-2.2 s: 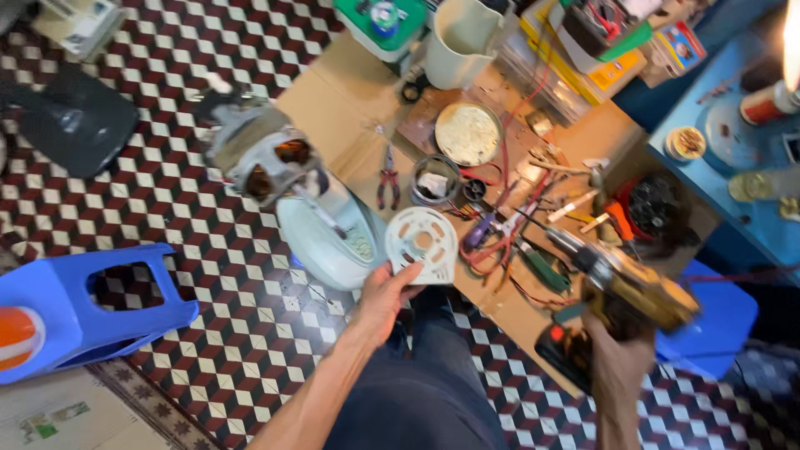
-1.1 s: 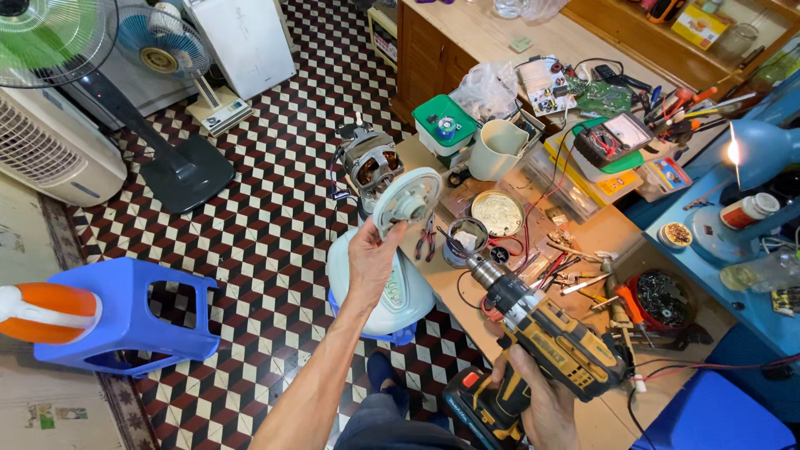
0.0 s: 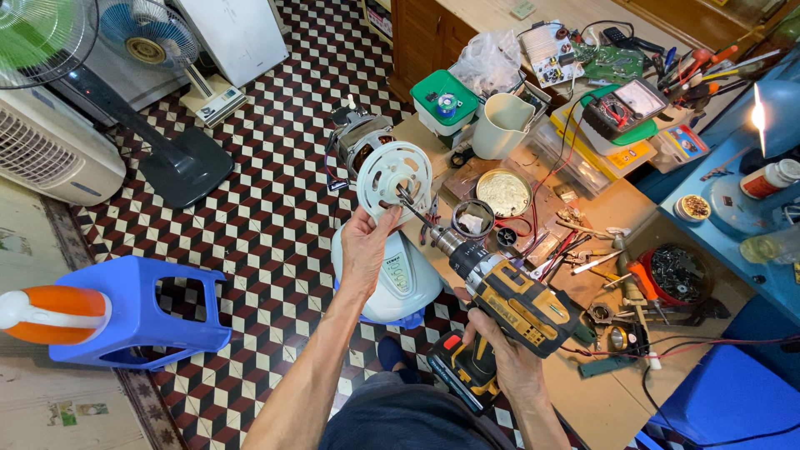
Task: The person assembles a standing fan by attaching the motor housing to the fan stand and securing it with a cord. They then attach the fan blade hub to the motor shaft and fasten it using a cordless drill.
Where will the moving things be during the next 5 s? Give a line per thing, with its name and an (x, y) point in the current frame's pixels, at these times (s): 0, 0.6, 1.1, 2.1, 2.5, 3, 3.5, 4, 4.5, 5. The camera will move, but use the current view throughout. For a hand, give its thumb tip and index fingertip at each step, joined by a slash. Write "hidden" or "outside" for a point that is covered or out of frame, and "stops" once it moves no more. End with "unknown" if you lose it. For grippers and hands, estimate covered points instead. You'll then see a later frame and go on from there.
yellow and black cordless drill: (512, 304) (513, 301) (508, 300) (487, 290) (475, 290) (474, 287) (473, 290) (477, 295) (482, 298) (496, 299)
round white slotted fan motor cover: (394, 181) (395, 184) (395, 186) (418, 170) (418, 166) stops
left hand: (394, 210)/(394, 198) (394, 211)/(394, 197) (391, 212)/(392, 199) (389, 202)/(385, 191) (386, 201)/(382, 189) (383, 201)/(378, 189) (382, 199)/(379, 187) (381, 200)/(378, 186) (387, 198)/(379, 189) (387, 196)/(377, 187)
right hand: (475, 314)/(475, 289) (478, 312)/(479, 288) (470, 312)/(473, 286) (455, 297)/(464, 272) (445, 296)/(455, 267) (444, 298)/(453, 272) (441, 297)/(447, 272) (442, 301)/(451, 274) (444, 303)/(448, 290) (450, 299)/(454, 282)

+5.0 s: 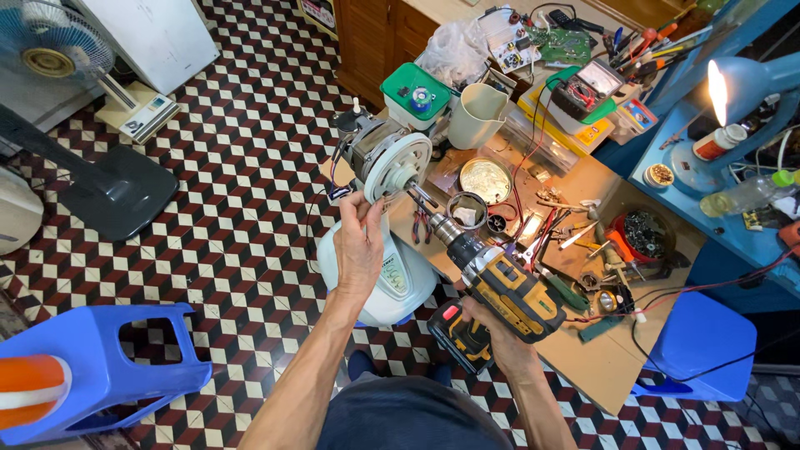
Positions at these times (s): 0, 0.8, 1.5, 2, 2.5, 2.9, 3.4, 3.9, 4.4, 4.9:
yellow and black cordless drill: (510, 291) (508, 284) (528, 307) (616, 285) (625, 264) (620, 250) (616, 250) (628, 258) (632, 288) (645, 286)
left hand: (378, 205)/(365, 197) (381, 203)/(367, 191) (389, 200)/(380, 199) (453, 250)/(445, 247) (514, 174)/(513, 174) (513, 196)/(508, 192) (509, 192)/(507, 191) (525, 167)/(522, 169) (532, 187)/(537, 188) (523, 200)/(526, 200)
right hand: (464, 300)/(464, 282) (466, 296)/(467, 284) (494, 318)/(493, 302) (586, 289)/(582, 287) (603, 270)/(599, 271) (596, 254)/(595, 255) (591, 254)/(589, 256) (601, 261)/(597, 265) (604, 299)/(602, 296) (612, 299)/(608, 298)

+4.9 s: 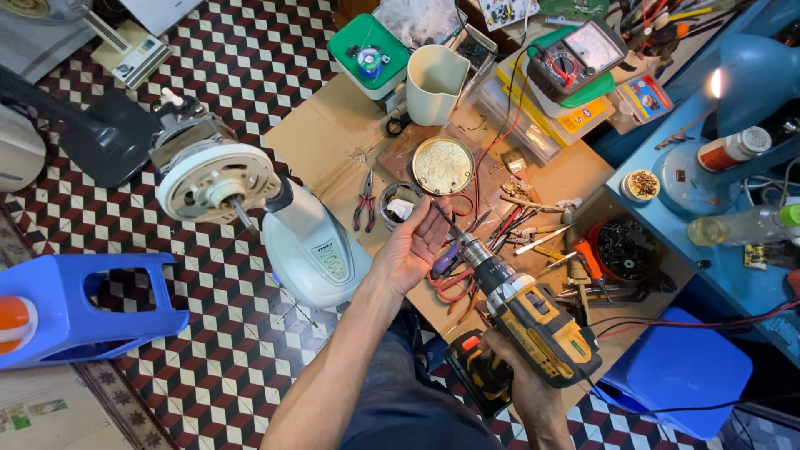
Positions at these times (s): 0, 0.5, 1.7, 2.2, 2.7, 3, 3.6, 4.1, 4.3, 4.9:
yellow and black cordless drill: (535, 325) (512, 347) (348, 349) (343, 332) (342, 324) (334, 326) (330, 320) (286, 356) (333, 326) (316, 328)
round white slotted fan motor cover: (219, 184) (219, 184) (207, 182) (205, 178) (205, 174) (209, 174) (212, 176) (219, 177) (219, 176) (219, 164)
left hand: (420, 202)/(431, 200) (368, 222)/(384, 217) (145, 209)/(127, 174) (130, 199)/(122, 163) (126, 195)/(118, 162) stops
right hand: (492, 334)/(492, 330) (469, 362)/(467, 329) (298, 362)/(308, 326) (297, 350)/(301, 329) (297, 347)/(303, 320) (289, 346)/(293, 323) (286, 340)/(293, 320) (306, 349)/(295, 310) (284, 341)/(295, 303) (286, 345)/(277, 323)

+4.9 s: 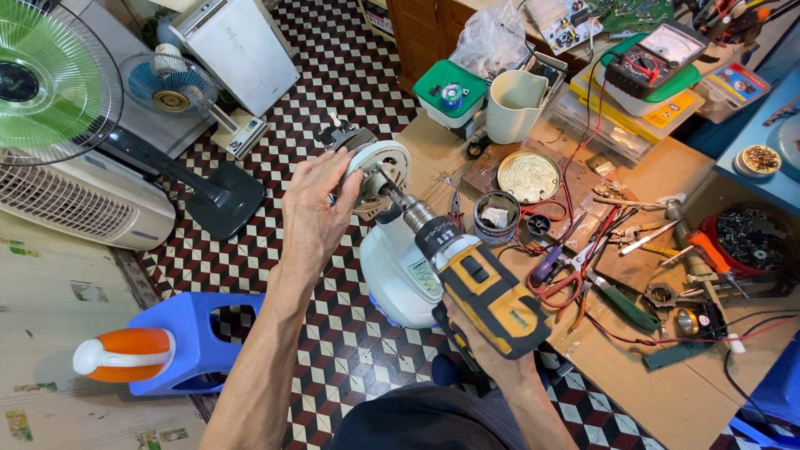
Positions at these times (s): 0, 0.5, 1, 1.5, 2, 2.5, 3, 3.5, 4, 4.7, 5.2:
yellow and black cordless drill: (485, 294) (579, 310) (601, 357) (619, 359) (644, 357) (625, 350) (600, 362) (600, 377) (529, 341) (488, 289) (492, 289)
round white slotted fan motor cover: (375, 175) (386, 174) (391, 172) (340, 182) (340, 182) (340, 182) (340, 182) (340, 182) (340, 182) (347, 175) (346, 176)
left hand: (358, 177)/(352, 153) (373, 171)/(369, 149) (394, 163)/(383, 137) (523, 278)/(519, 266) (508, 258)/(506, 253) (487, 272)/(490, 271) (457, 286)/(463, 291) (428, 289)/(439, 299) (362, 216)/(382, 216) (336, 182)/(326, 152) (331, 180)/(325, 152)
right hand: (455, 313)/(452, 288) (525, 311)/(528, 290) (567, 364)/(571, 349) (583, 359)/(581, 349) (612, 369)/(613, 360) (561, 355)/(554, 336) (532, 369)/(524, 353) (523, 379)/(514, 364) (487, 360)/(479, 348) (452, 317)/(446, 293) (456, 314)/(449, 287)

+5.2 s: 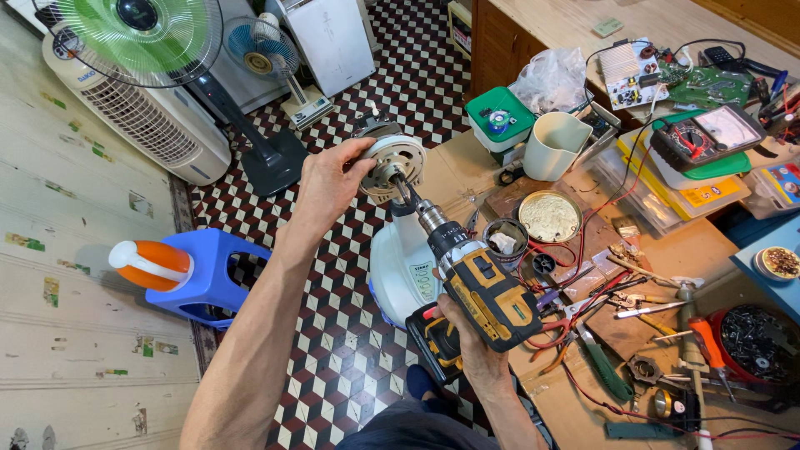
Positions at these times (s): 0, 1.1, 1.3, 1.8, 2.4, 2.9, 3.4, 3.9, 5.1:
yellow and black cordless drill: (484, 291) (478, 278) (477, 277) (475, 276) (469, 277) (472, 282) stops
left hand: (372, 161)/(373, 137) (375, 162)/(374, 141) (373, 162)/(374, 141) (373, 162)/(372, 138) (376, 159)/(369, 127) (376, 165)/(370, 129) (381, 169)/(376, 126) stops
right hand: (445, 303)/(447, 280) (439, 292)/(440, 268) (439, 292)/(442, 269) (432, 290)/(431, 267) (426, 284)/(428, 264) (427, 287)/(427, 268) (425, 289)/(428, 276) stops

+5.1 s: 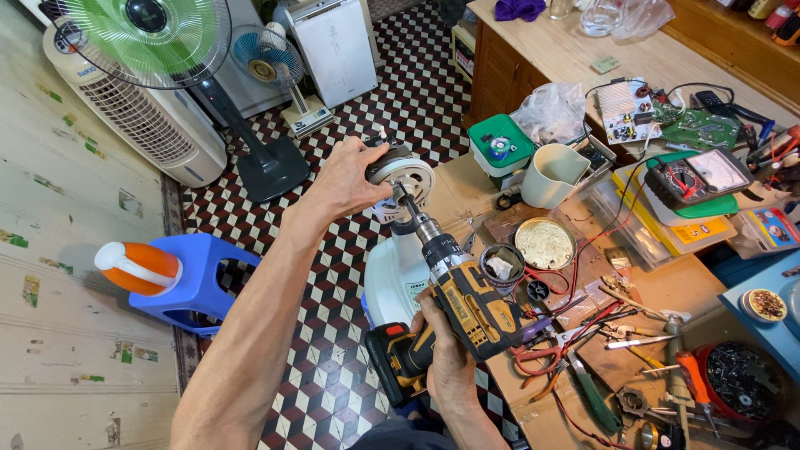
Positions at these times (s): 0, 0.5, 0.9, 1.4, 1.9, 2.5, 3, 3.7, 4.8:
yellow and black cordless drill: (470, 304) (471, 302) (467, 301) (464, 303) (441, 321) (626, 377) (637, 387) (649, 383) (610, 413)
round white slotted fan motor cover: (401, 188) (401, 187) (401, 187) (401, 189) (403, 193) (419, 195) stops
left hand: (387, 188)/(384, 146) (387, 188)/(384, 144) (386, 189)/(383, 145) (387, 191)/(383, 148) (388, 193)/(386, 150) (520, 304)/(518, 299) (553, 265)/(543, 256) (553, 268)/(545, 258) (521, 283)/(523, 283)
right hand: (425, 300)/(425, 294) (426, 299)/(426, 298) (425, 300)/(426, 297) (425, 307)/(427, 304) (433, 339)/(455, 288) (586, 373)/(589, 362) (599, 376)/(606, 378) (611, 369)/(612, 373) (567, 404)/(569, 394)

